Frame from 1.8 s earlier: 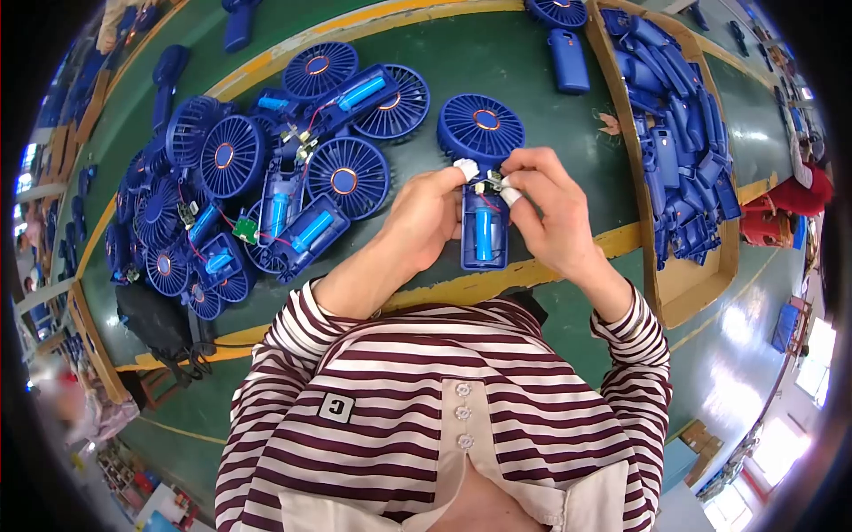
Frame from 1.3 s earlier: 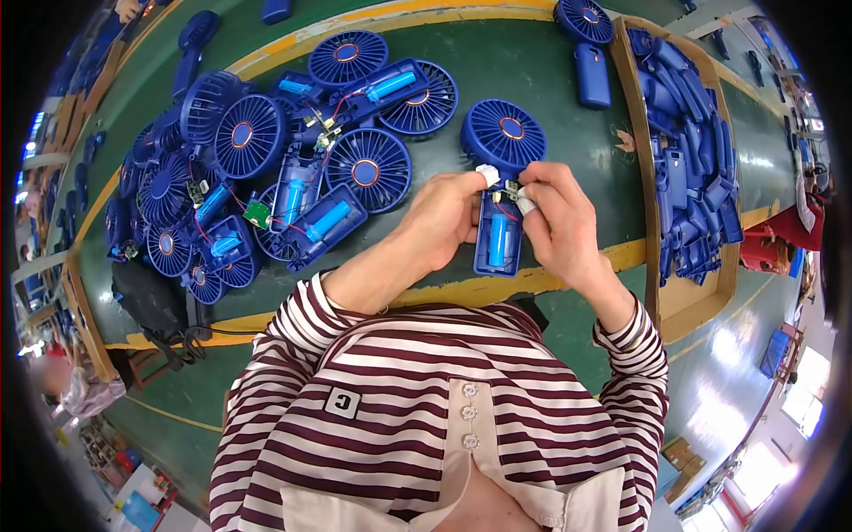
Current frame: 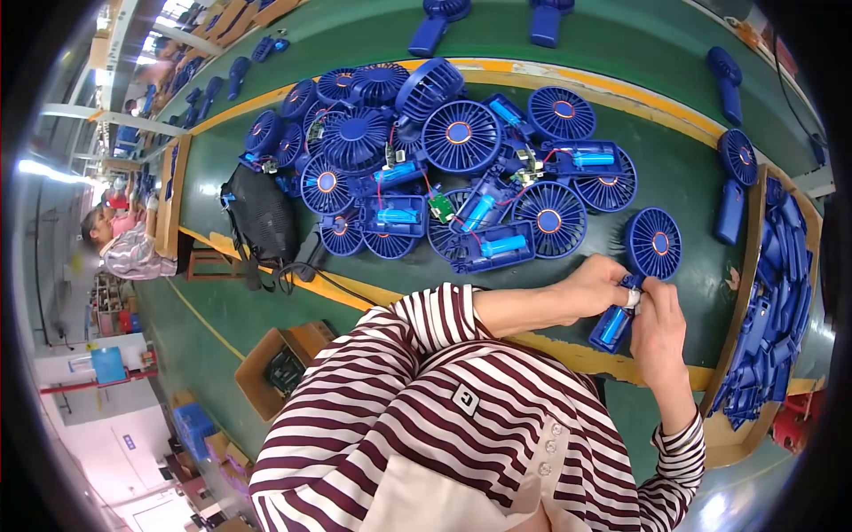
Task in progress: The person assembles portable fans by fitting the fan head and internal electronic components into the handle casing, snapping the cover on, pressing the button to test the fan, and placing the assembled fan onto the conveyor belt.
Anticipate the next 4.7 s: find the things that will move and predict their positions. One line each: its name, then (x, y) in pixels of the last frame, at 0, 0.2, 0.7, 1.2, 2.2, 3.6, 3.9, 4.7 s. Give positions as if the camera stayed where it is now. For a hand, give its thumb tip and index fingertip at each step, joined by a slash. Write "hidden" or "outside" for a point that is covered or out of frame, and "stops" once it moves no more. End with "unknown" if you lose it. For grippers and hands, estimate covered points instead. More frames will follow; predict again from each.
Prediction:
blue portable fan: (636, 277) (636, 278) (638, 274) (642, 274) (652, 253) (645, 274) (644, 275) (653, 267)
blue handle cover: hidden hidden hidden hidden hidden (757, 317) (776, 329) (647, 305)
left hand: (632, 297)/(639, 295) (631, 295)/(638, 295) (633, 287)/(637, 288) (642, 281)/(642, 288) (658, 273)/(661, 265) (644, 281)/(648, 285) (641, 283)/(645, 288) (649, 249)/(655, 274)
right hand: (644, 314)/(645, 296) (645, 310)/(645, 293) (644, 301)/(645, 288) (647, 301)/(652, 302) (647, 313)/(663, 292) (756, 340)/(766, 324) (766, 344)/(787, 326) (637, 330)/(670, 296)

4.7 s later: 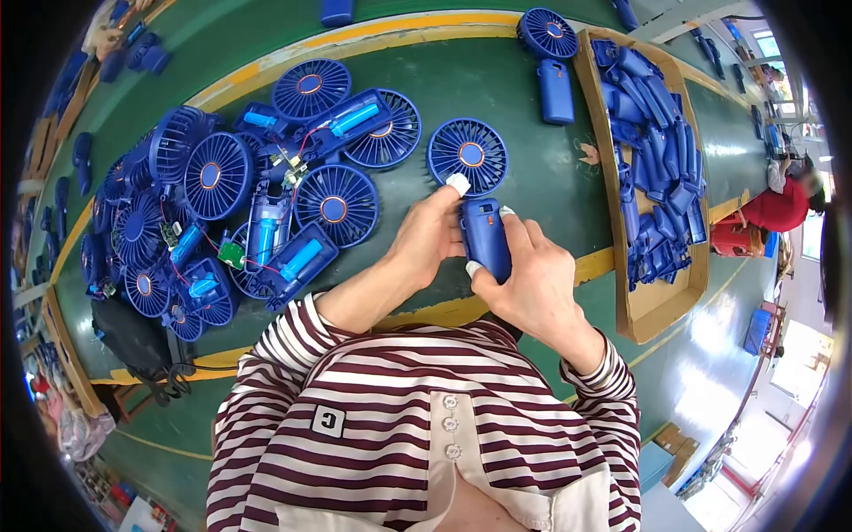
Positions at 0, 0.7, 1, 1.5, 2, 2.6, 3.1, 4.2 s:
blue portable fan: (475, 193) (476, 193) (476, 198) (493, 198) (501, 203) (511, 163) outside outside
blue handle cover: (486, 237) (481, 238) (482, 242) (499, 247) (505, 252) (529, 211) outside outside
blue portable fan: (330, 108) (330, 108) (330, 108) (330, 108) (330, 108) (330, 108) (330, 108) (381, 170)
left hand: (459, 178)/(484, 197) (465, 184)/(487, 200) (481, 205)/(490, 213) (482, 205)/(493, 209) (485, 214)/(491, 212) (473, 190)/(487, 174) (488, 220)/(484, 224) (405, 276)/(455, 227)
right hand: (487, 266)/(510, 214) (479, 262)/(504, 213) (468, 261)/(502, 217) (477, 254)/(474, 244) (476, 247)/(473, 233) (493, 221)/(493, 199) outside (427, 234)/(414, 182)

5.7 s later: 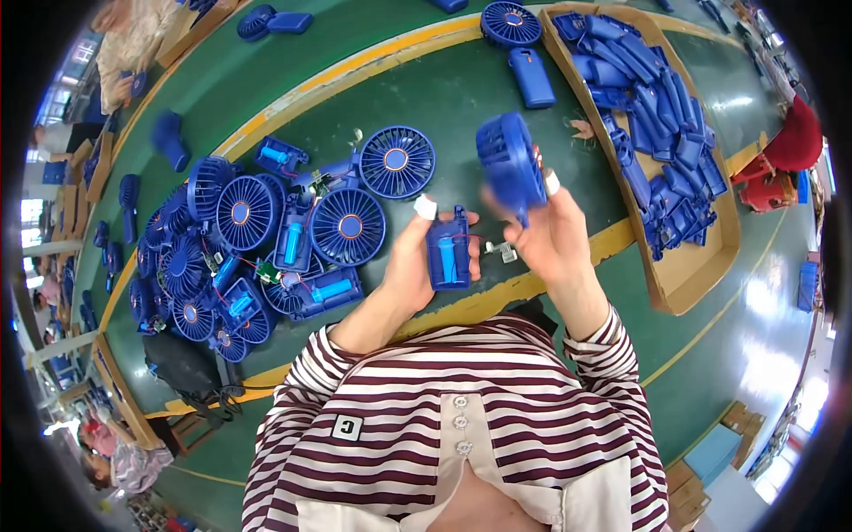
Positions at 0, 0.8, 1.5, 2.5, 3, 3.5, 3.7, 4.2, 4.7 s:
blue portable fan: (486, 206) (479, 207) (445, 176) (474, 188) (488, 201) (486, 203) stops
left hand: (429, 203)/(474, 219) (496, 232)/(499, 211) (452, 177)/(463, 192) (466, 186)/(484, 192) (473, 190)/(495, 195) (467, 196)/(484, 201) (466, 195)/(484, 202) (465, 200)/(484, 206) (480, 225)/(489, 219)
right hand: (548, 172)/(507, 159) (516, 188)/(518, 148) (497, 213)/(503, 193) (496, 232)/(496, 224) (521, 219)/(516, 207) (512, 219)/(506, 207) (510, 219)/(504, 208) (512, 228)/(499, 210) (502, 240)/(495, 220)

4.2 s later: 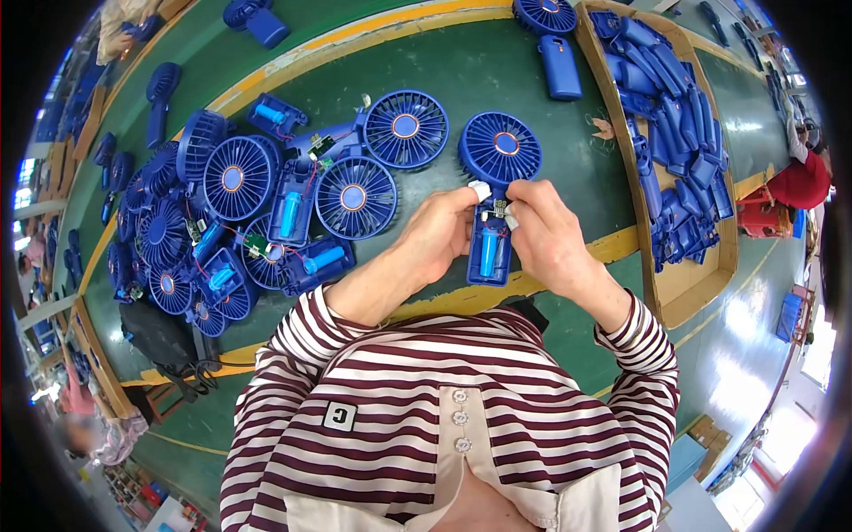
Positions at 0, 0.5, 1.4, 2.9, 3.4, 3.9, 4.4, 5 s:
blue portable fan: (494, 192) (491, 195) (488, 193) (475, 189) (483, 189) (490, 187) stops
blue handle cover: hidden hidden hidden hidden (711, 115) (537, 244) (502, 229) (498, 231)
left hand: (479, 187)/(498, 195) (491, 215)/(500, 210) (487, 208)/(500, 207) (491, 202)/(503, 201) (495, 199)/(505, 202) (493, 195)/(504, 192) (477, 165)/(503, 181) (496, 182)/(509, 194)
right hand: (526, 223)/(516, 203) (514, 234)/(509, 212) (512, 225)/(516, 217) (703, 123)/(712, 137) (707, 125)/(718, 121) (527, 277)/(566, 228) (496, 262)/(530, 210) (486, 267)/(523, 212)

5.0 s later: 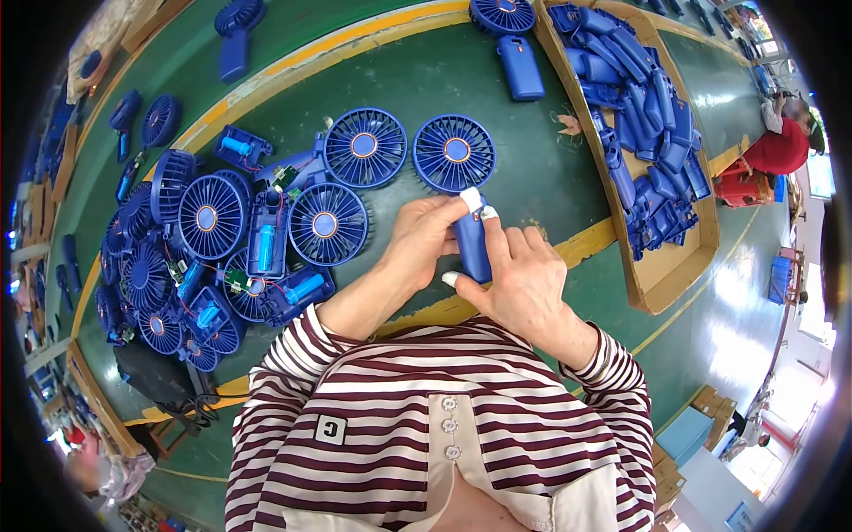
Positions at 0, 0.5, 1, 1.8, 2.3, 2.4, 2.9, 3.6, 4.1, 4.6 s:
blue portable fan: (463, 192) (462, 190) (462, 191) (463, 157) outside outside outside outside hidden hidden
blue handle cover: (473, 239) (476, 239) (477, 243) (485, 203) outside outside outside outside hidden hidden
blue portable fan: (152, 137) (152, 137) (152, 137) (152, 137) (152, 137) (152, 137) (126, 109) hidden (481, 185) (528, 186)
left hand: (464, 194)/(479, 203) (471, 199)/(481, 207) (484, 203)/(494, 205) (455, 192)/(468, 173) (472, 228)/(475, 221) (469, 226)/(473, 221) (462, 228)/(460, 229) (424, 181)/(424, 151) (407, 153)/(446, 158) (487, 274)/(480, 223)
right hand: (463, 279)/(495, 221) (483, 266)/(507, 233) (480, 243)/(469, 233) (477, 216)/(477, 197) outside outside (223, 64)/(243, 21) (193, 111)/(224, 6) (541, 156)/(559, 113) (571, 164)/(579, 142)

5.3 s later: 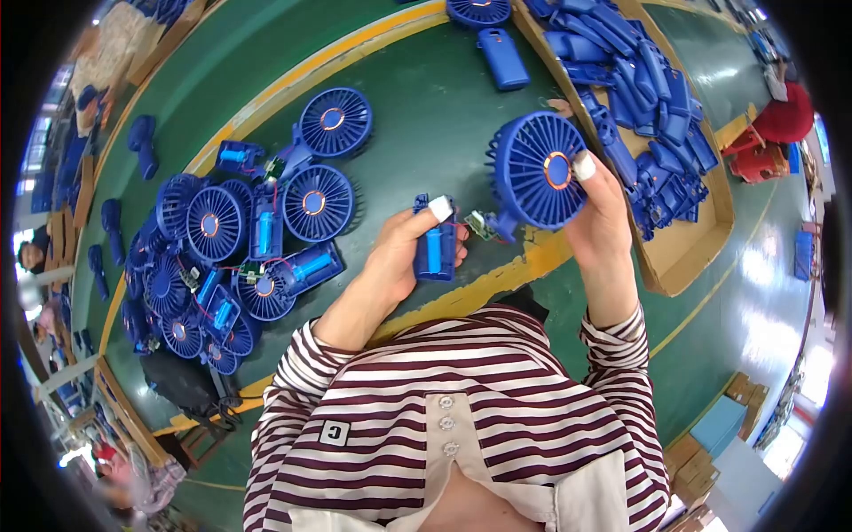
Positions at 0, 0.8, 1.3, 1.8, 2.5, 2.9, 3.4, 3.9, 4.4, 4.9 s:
blue portable fan: (499, 210) (453, 207) (464, 202) (457, 201) (431, 192) (429, 197) (427, 186) (432, 188) (427, 189) (425, 190)
left hand: (440, 204)/(455, 215) (436, 233)/(459, 210) (443, 231)/(468, 208) (457, 205)/(468, 211) (432, 193)/(453, 201) (438, 200)/(453, 204) (421, 190)/(446, 189) (424, 195)/(443, 192) (416, 188)/(441, 183) (417, 191)/(435, 190)
right hand: (580, 160)/(555, 141) (488, 146)/(477, 129) (494, 145)/(482, 124) (486, 145)/(476, 126) (461, 221)/(458, 203) (452, 222)/(448, 206) (463, 227)/(460, 220) (464, 223)/(460, 211) (471, 205)/(462, 193) (468, 209)/(456, 195)

